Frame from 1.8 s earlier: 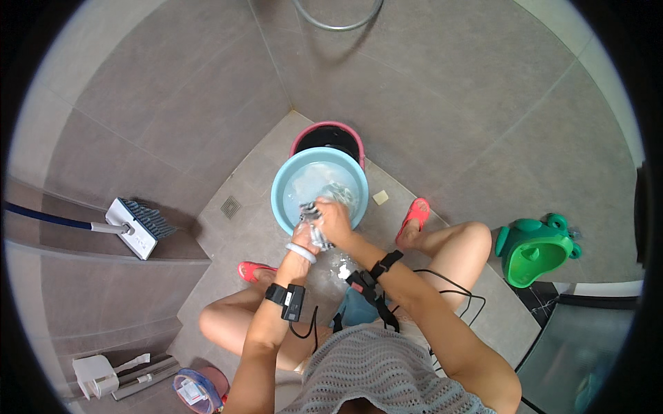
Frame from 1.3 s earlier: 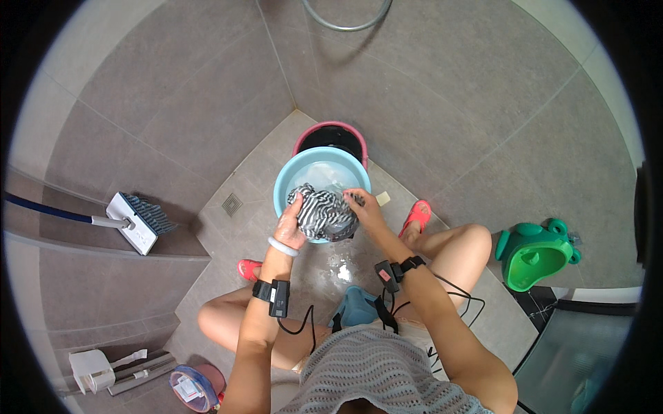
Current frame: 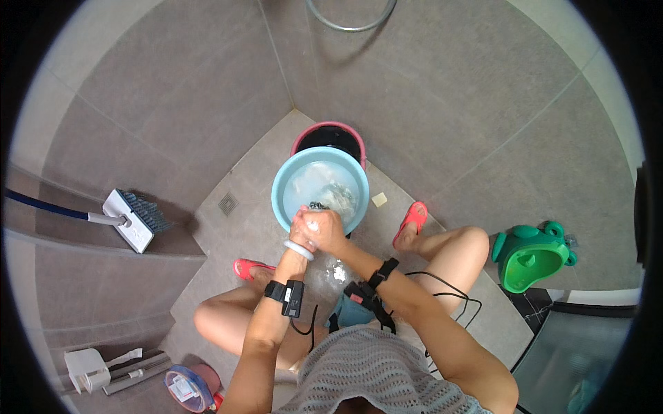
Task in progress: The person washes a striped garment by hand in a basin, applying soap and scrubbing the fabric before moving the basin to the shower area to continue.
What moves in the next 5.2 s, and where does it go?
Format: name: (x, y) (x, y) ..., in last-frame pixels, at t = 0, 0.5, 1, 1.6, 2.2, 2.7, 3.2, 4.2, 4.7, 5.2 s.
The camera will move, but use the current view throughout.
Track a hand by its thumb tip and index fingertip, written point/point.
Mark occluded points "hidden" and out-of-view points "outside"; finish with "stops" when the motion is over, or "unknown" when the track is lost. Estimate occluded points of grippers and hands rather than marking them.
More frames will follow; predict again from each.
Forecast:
left hand: (305, 206)/(315, 204) (310, 205)/(320, 204) (305, 208)/(317, 206) (290, 214)/(295, 210) (310, 212)/(321, 207) (316, 220)/(321, 209) (321, 220)/(327, 214) (287, 184)/(298, 179) (292, 185)/(302, 175) (297, 194)/(312, 192)
right hand: (305, 209)/(315, 214) (313, 194)/(324, 203) (305, 210)/(312, 216) (339, 181)/(340, 191) (310, 210)/(319, 215) (315, 205)/(322, 212) (333, 191)/(340, 198) (328, 215)/(336, 201) (319, 208)/(320, 186) (307, 209)/(312, 205)

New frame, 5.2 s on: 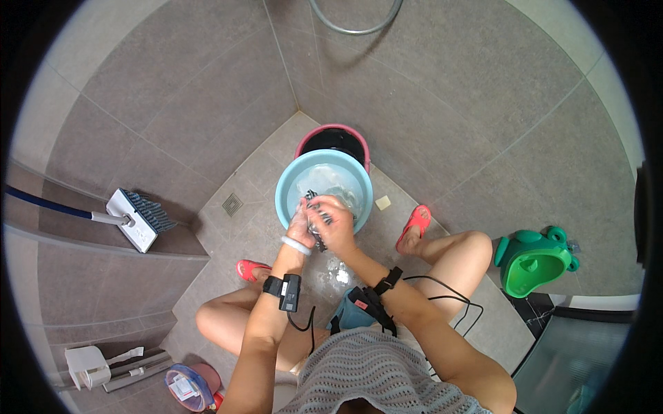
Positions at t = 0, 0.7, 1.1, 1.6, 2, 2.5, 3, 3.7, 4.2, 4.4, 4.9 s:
black and white striped garment: (317, 217) (325, 233) (327, 229) (326, 228) (327, 222) (322, 224) (317, 220) (317, 214) (326, 212) (320, 210) (312, 211)
left hand: (303, 198)/(317, 195) (311, 199)/(329, 194) (312, 207)/(326, 204) (312, 204)/(327, 200) (310, 198)/(330, 199) (297, 206)/(308, 208) (299, 221)/(313, 216) (304, 221)/(314, 212) (318, 213)/(327, 204) (300, 205)/(310, 194) (262, 194)/(271, 180)
right hand: (312, 212)/(317, 209) (315, 198)/(325, 204) (308, 214)/(315, 217) (315, 203)/(321, 205) (328, 188)/(336, 195) (317, 220)/(320, 207) (298, 232)/(312, 230) (308, 221)/(315, 222) (330, 202)/(338, 208) (332, 209)/(340, 210) (340, 235)/(345, 218)

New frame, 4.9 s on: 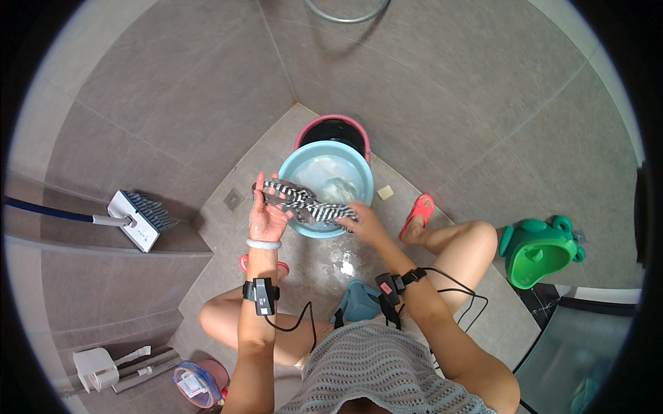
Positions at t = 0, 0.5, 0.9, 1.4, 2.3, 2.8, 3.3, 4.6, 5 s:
black and white striped garment: (308, 204) (321, 209) (323, 215) (308, 215) (322, 204) (310, 211) (323, 218) (313, 196) (298, 195)
left hand: (255, 190)/(264, 175) (310, 200)/(321, 197) (307, 198)/(315, 196) (298, 200)/(304, 199) (293, 198)/(307, 191) (295, 196)/(316, 199) (305, 199)/(322, 199) (273, 201)/(272, 178) (253, 181)/(252, 168)
right hand: (337, 227)/(342, 210) (312, 202)/(321, 202) (314, 197)/(321, 199) (304, 216)/(312, 214) (330, 188)/(328, 181) (294, 221)/(299, 219) (314, 195)/(321, 201) (353, 178)/(352, 163) (338, 204)/(326, 183)

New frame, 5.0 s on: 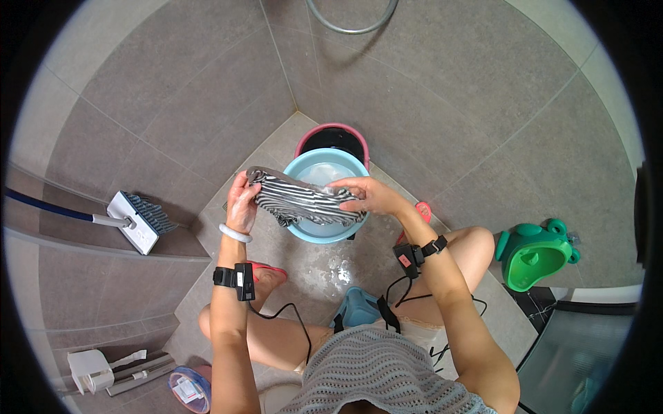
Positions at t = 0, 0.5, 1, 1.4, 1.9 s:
black and white striped garment: (305, 200) (311, 205) (295, 209) (304, 206) (309, 206)
left hand: (260, 185)/(259, 171) (276, 193)/(274, 191) (273, 189)/(271, 178) (250, 184)/(263, 174) (248, 185)/(272, 191)
right hand: (343, 209)/(331, 189) (337, 199)/(334, 193) (321, 250)/(315, 239) (332, 217)/(330, 209) (342, 210)/(349, 174)

